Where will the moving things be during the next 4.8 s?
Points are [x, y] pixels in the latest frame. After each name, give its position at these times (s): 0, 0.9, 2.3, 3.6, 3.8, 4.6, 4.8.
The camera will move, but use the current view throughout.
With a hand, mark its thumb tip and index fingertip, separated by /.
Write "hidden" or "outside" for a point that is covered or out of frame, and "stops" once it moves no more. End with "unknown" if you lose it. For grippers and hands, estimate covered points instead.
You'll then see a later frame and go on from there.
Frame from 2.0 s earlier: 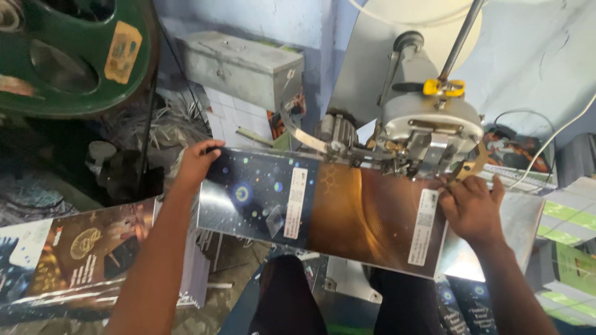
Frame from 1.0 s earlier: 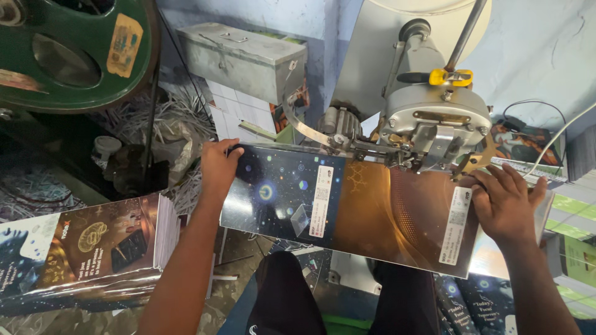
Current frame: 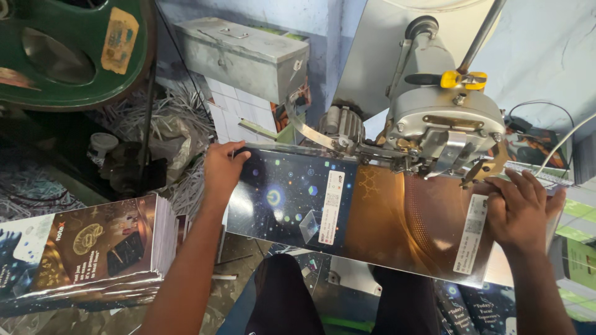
glossy blue and brown notebook: [351, 209] [382, 214] [426, 225] [456, 229] [470, 230] [492, 232] [494, 233]
left hand: [249, 155]/[242, 140] [274, 159]/[267, 146] [309, 178]/[304, 160] [331, 184]/[329, 164] [343, 186]/[343, 167] [365, 189]/[366, 169] [366, 188]/[367, 169]
right hand: [495, 199]/[494, 187] [446, 193]/[457, 177] [442, 191]/[447, 172] [444, 195]/[463, 175] [429, 195]/[441, 172] [448, 197]/[461, 178] [449, 197]/[461, 176]

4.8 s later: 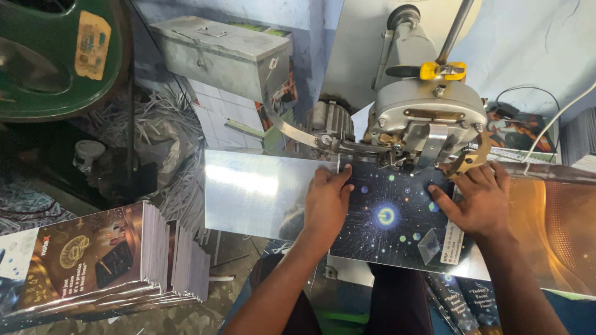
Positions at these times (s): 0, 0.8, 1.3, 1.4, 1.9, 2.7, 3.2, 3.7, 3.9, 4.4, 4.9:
glossy blue and brown notebook: [477, 226] [513, 230] [524, 229] [526, 230] [530, 228] [541, 225] [580, 244] outside outside outside outside
left hand: [349, 187]/[350, 168] [376, 194]/[378, 171] [385, 200]/[387, 181] [386, 199]/[388, 179] [387, 199]/[389, 177] [383, 203]/[392, 180] stops
right hand: [433, 191]/[444, 169] [419, 188]/[429, 167] [430, 192]/[440, 169] [432, 192]/[441, 169] [437, 191]/[444, 168] [520, 216]/[512, 168] [589, 238]/[595, 215] outside outside [590, 332]/[594, 313] [529, 330]/[548, 311]

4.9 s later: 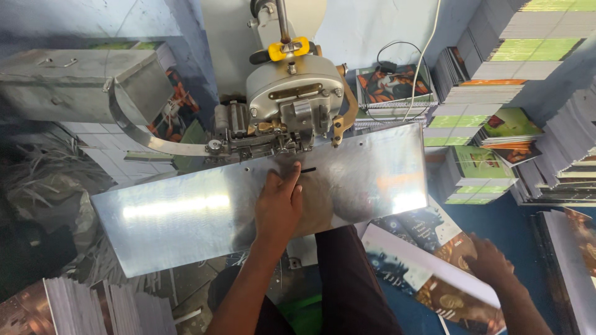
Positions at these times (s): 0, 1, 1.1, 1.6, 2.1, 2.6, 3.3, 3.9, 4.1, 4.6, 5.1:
glossy blue and brown notebook: [433, 272] [397, 281] [397, 281] [397, 281] [397, 281] hidden hidden hidden hidden hidden hidden
glossy blue and brown notebook: [21, 315] [21, 315] [21, 315] [21, 315] [21, 315] [21, 315] [21, 315] [21, 315] [21, 315] outside outside
left hand: [299, 190]/[299, 165] [296, 197]/[292, 172] [283, 196]/[280, 173] [198, 204]/[191, 186] [164, 220]/[135, 201] [159, 222]/[138, 200] [128, 279]/[111, 259] outside outside outside outside
right hand: [462, 254]/[471, 232] [401, 163]/[405, 136] [389, 164]/[390, 138] [323, 177]/[317, 162] [258, 209]/[232, 200] [187, 209]/[159, 197] [154, 221]/[133, 197] [150, 223]/[132, 199] [152, 224]/[134, 199] [151, 223]/[134, 199] [127, 328]/[121, 301]

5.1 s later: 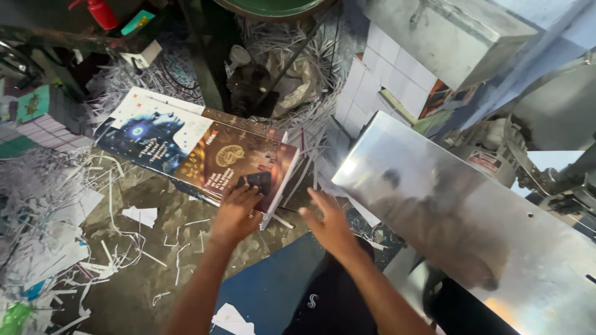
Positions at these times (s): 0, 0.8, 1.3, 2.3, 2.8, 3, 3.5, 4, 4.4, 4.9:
glossy blue and brown notebook: [191, 152] [204, 170] [221, 175] [244, 191] [282, 203] [300, 201] [320, 192] [325, 186] [333, 177] [291, 147]
left hand: [259, 212]/[260, 195] [255, 198]/[262, 185] [270, 174]/[281, 161] [296, 174]/[301, 170] [303, 146]/[286, 153] [278, 127]/[259, 125] [216, 130]/[220, 137] [194, 121]/[202, 105] [203, 71]/[210, 54] [158, 10]/outside
right hand: [304, 212]/[312, 190] [284, 225]/[285, 216] [297, 235]/[295, 225] [325, 260]/[321, 267] [387, 290]/[384, 278] [412, 295]/[411, 277] [443, 295]/[429, 285] [489, 279]/[468, 260] [509, 293]/[494, 273] [459, 286]/[451, 277]

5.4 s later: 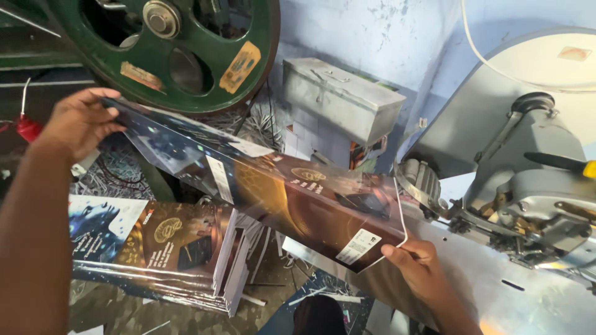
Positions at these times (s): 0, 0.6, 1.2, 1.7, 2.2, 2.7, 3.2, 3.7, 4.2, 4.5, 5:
glossy blue and brown notebook: [233, 181] [285, 197] [308, 213] [329, 225] [353, 234] [370, 240] [378, 244] [385, 245] [384, 247] [387, 248] [405, 259]
left hand: [113, 110]/[117, 96] [199, 126]/[203, 116] [235, 145]/[239, 134] [254, 156]/[260, 150] [273, 161]/[280, 155] [284, 166]/[292, 160] [290, 169]/[298, 162] [296, 168]/[305, 163] [296, 169]/[304, 163] [298, 171]/[306, 164] [314, 177]/[323, 166]
right hand: [391, 251]/[381, 244] [418, 246]/[407, 238] [432, 247]/[435, 262] [467, 260]/[474, 274] [497, 270]/[506, 283] [518, 276]/[529, 286] [530, 285]/[548, 258] [536, 290]/[554, 262] [538, 291]/[556, 264] [540, 293]/[556, 262] [573, 309]/[592, 284]

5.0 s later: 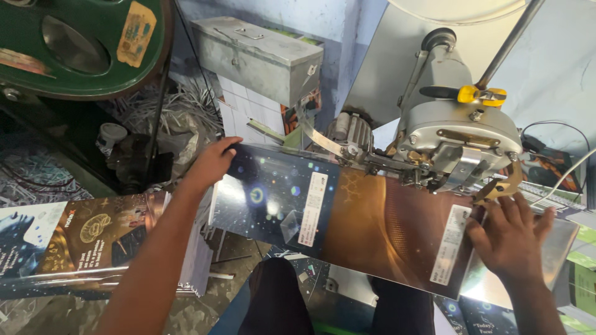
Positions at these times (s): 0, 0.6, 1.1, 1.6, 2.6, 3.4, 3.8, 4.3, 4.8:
glossy blue and brown notebook: [331, 212] [348, 218] [356, 220] [363, 220] [395, 231] [402, 234] [431, 241] [447, 244] [449, 246]
left hand: [235, 148]/[242, 136] [248, 157]/[253, 141] [254, 158]/[258, 142] [261, 158]/[264, 143] [286, 167]/[289, 149] [289, 176]/[286, 161] [311, 184]/[312, 169] [323, 186]/[326, 173] [324, 186]/[326, 170]
right hand: [472, 225]/[487, 201] [494, 230]/[508, 202] [502, 232]/[515, 207] [510, 236]/[524, 208] [553, 244]/[560, 222] [515, 228]/[536, 210] [438, 218]/[451, 193] [453, 221]/[469, 193] [454, 220]/[472, 194]

